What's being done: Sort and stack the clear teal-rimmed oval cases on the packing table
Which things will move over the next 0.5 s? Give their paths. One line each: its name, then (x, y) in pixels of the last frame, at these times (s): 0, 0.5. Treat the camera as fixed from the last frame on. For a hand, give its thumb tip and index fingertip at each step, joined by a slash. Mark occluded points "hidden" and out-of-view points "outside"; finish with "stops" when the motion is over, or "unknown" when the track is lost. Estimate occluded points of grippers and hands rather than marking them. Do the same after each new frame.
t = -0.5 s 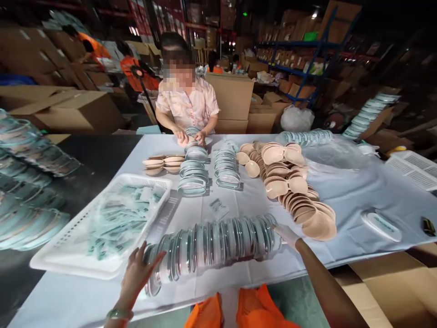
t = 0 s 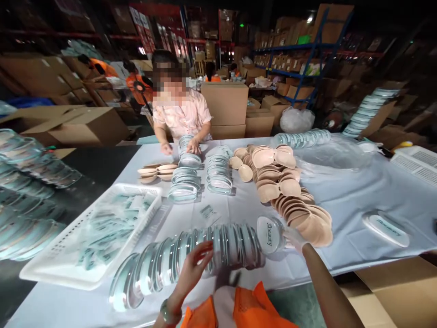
left hand: (213, 249)/(213, 244) (238, 217)/(252, 225)

